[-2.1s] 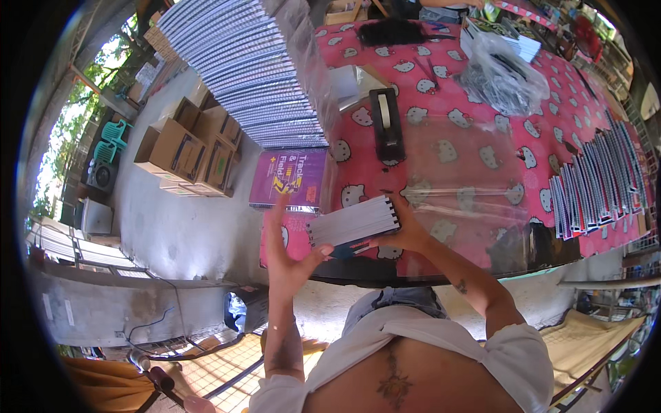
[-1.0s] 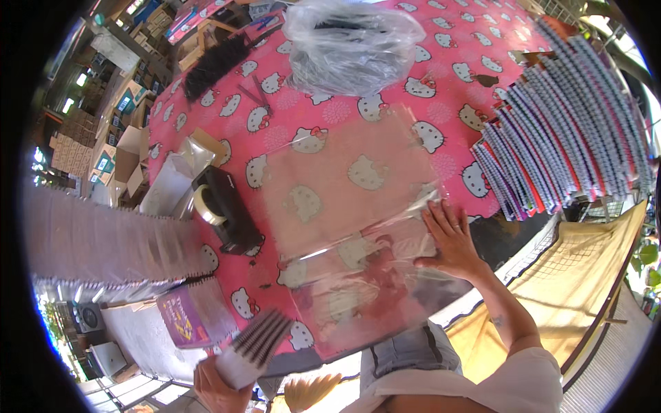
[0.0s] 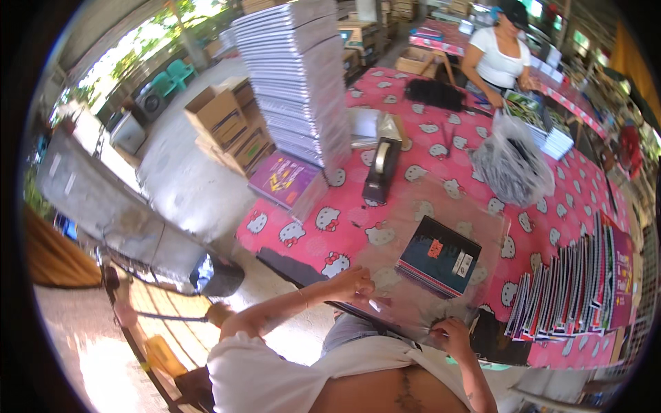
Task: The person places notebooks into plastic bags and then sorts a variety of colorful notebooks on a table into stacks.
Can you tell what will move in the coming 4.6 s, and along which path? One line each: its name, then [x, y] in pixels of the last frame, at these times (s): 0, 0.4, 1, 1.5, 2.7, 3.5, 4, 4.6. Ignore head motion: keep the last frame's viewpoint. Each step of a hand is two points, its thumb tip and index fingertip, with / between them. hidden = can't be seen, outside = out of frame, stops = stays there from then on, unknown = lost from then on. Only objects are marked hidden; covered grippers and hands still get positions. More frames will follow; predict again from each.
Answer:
clear plastic wrapping sheet: [434, 258] [433, 255] [435, 239] [440, 247] [436, 244] [445, 244] stops
left hand: [375, 292]/[371, 282] [372, 295]/[372, 288] [385, 224]/[387, 227] [396, 234]/[395, 237] [447, 205]/[456, 201] [419, 206]/[413, 220] [456, 203]/[460, 199] [448, 225]/[453, 221]
right hand: [433, 332]/[438, 326] [434, 326]/[437, 318] [477, 271]/[473, 274] [470, 278]/[466, 281] [398, 280]/[413, 259] stops

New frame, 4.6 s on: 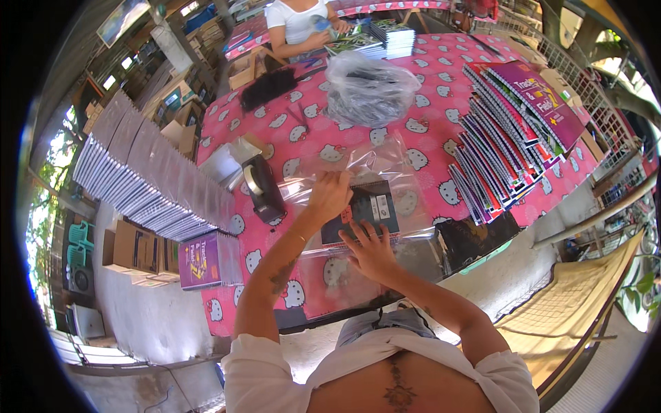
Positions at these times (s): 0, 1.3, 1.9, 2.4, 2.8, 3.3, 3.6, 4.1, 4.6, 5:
stack of spiral notebooks: [359, 214] [359, 214] [359, 214] [359, 214] [359, 214] [359, 214] [359, 214] [360, 214] [338, 223] [326, 229]
clear plastic wrapping sheet: [359, 201] [352, 203] [361, 215] [358, 214] [359, 215] [359, 215] [360, 217] [360, 214] [338, 215] [326, 225]
left hand: [345, 186]/[347, 180] [364, 225]/[360, 210] [364, 226]/[367, 221] [332, 236]/[324, 221] [261, 210]/[264, 210] [347, 220]/[344, 224] [362, 227]/[348, 226] [347, 245]/[346, 232] [256, 207]/[252, 205] [261, 220]/[259, 218]
right hand: [351, 259]/[342, 234] [328, 217]/[311, 202] [366, 249]/[369, 224] [377, 246]/[376, 223] [378, 251]/[377, 224] [374, 250]/[373, 225] [371, 249]/[371, 227] [362, 162]/[363, 166] [367, 220]/[356, 203] [313, 234]/[301, 207]

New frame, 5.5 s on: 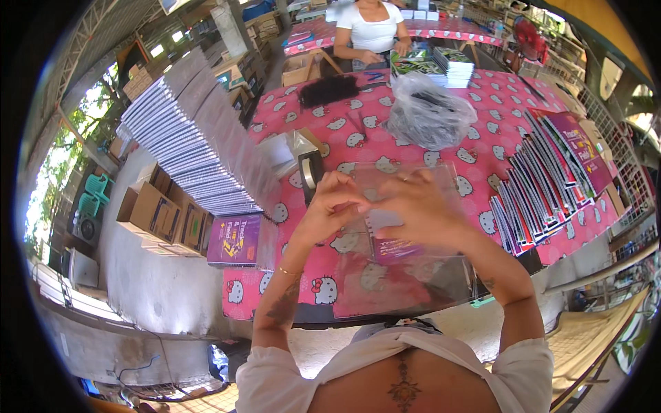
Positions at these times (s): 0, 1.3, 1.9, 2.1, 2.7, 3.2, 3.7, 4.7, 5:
stack of spiral notebooks: [399, 231] [406, 226] [412, 228] [413, 225] [409, 227] [412, 230] [404, 230] [405, 228] [394, 232]
clear plastic wrapping sheet: [399, 225] [410, 222] [414, 219] [416, 210] [413, 214] [413, 225] [405, 222] [406, 219] [395, 227]
left hand: [360, 206]/[365, 192] [378, 229]/[375, 208] [385, 221]/[386, 210] [385, 201]/[382, 177] [382, 192]/[383, 171] [387, 232]/[389, 216] [385, 215]/[378, 194] [387, 189]/[382, 181] [382, 207]/[383, 211]
right hand: [386, 229]/[383, 204] [415, 231]/[402, 200] [413, 220]/[407, 194] [422, 198]/[409, 177] [404, 182]/[394, 172] [416, 233]/[409, 212] [409, 212]/[406, 198] [408, 205]/[406, 194] [400, 207]/[397, 194]

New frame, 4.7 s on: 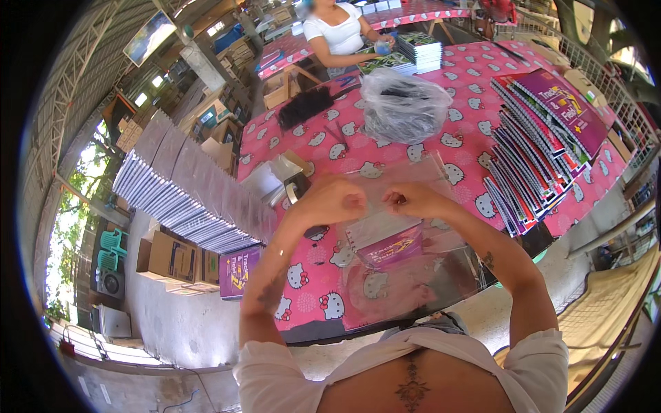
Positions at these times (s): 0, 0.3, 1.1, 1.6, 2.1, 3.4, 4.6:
stack of spiral notebooks: [385, 237] [379, 242] [386, 227] [380, 251] [375, 255] [383, 248] [389, 246]
clear plastic wrapping sheet: [383, 229] [379, 236] [388, 223] [379, 242] [375, 249] [381, 237] [388, 241]
left hand: [360, 202]/[355, 195] [367, 217]/[370, 220] [356, 276]/[336, 253] [290, 216]/[293, 214] [303, 233]/[300, 234] [345, 222]/[349, 217] [393, 209]/[385, 182]
right hand: [389, 212]/[385, 200] [381, 216]/[377, 202] [418, 229]/[411, 207] [400, 229]/[396, 195] [364, 252]/[359, 234] [387, 243]/[377, 215] [408, 258]/[392, 232]

